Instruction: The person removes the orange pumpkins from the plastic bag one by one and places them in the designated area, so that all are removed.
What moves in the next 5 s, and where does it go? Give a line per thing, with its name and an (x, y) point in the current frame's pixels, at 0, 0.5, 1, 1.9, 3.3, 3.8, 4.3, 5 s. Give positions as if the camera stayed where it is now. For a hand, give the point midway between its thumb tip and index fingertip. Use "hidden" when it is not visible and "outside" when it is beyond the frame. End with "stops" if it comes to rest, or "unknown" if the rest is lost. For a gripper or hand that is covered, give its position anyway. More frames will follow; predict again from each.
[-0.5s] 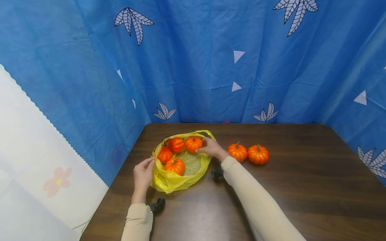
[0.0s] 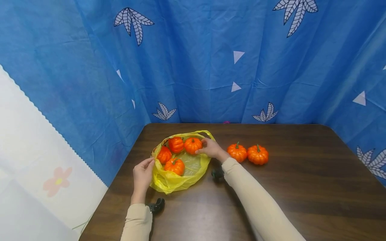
small orange pumpkin: (193, 146) (192, 149) (193, 151) (193, 153) (204, 152) (213, 148) (230, 143) (241, 143)
right hand: (198, 148) (197, 150) (198, 151) (198, 154) (210, 154) (220, 150) (237, 145) (250, 145)

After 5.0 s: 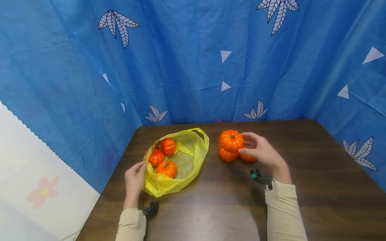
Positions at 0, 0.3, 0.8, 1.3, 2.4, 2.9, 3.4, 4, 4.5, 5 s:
small orange pumpkin: (231, 141) (238, 140) (249, 138) (258, 140) (270, 144) (272, 148) (274, 150) (272, 152) stops
right hand: (240, 143) (247, 142) (258, 141) (268, 142) (279, 148) (282, 150) (282, 151) (280, 153) stops

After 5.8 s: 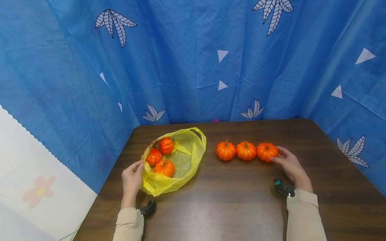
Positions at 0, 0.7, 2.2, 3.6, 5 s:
right hand: (275, 152) (280, 146) (204, 158) (174, 161) (169, 169)

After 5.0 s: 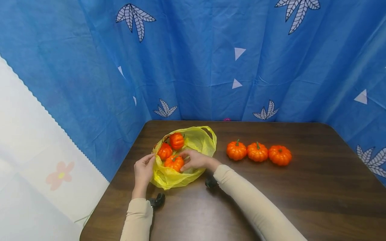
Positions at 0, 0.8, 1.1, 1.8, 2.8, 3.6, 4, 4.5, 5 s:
small orange pumpkin: (174, 164) (174, 164) (174, 164) (176, 164) (182, 159) (189, 165) (194, 168) (200, 170) (212, 164)
right hand: (178, 164) (178, 165) (178, 165) (179, 165) (187, 158) (195, 164) (200, 168) (207, 169) (219, 165)

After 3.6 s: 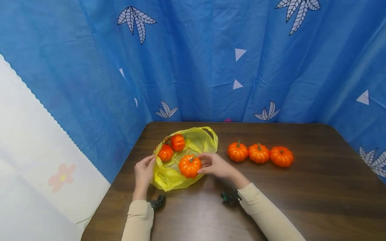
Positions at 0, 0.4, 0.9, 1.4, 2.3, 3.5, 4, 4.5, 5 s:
small orange pumpkin: (190, 166) (195, 170) (201, 171) (213, 165) (227, 171) (235, 171) (235, 170) (235, 169) (238, 168)
right hand: (196, 165) (201, 169) (208, 171) (220, 166) (236, 173) (243, 174) (243, 173) (243, 171) (247, 167)

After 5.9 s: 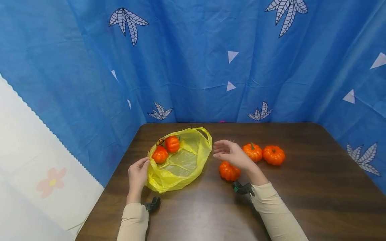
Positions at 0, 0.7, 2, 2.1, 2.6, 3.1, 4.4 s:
right hand: (213, 151) (186, 145) (175, 144) (175, 144) (174, 146) (176, 149) (175, 151)

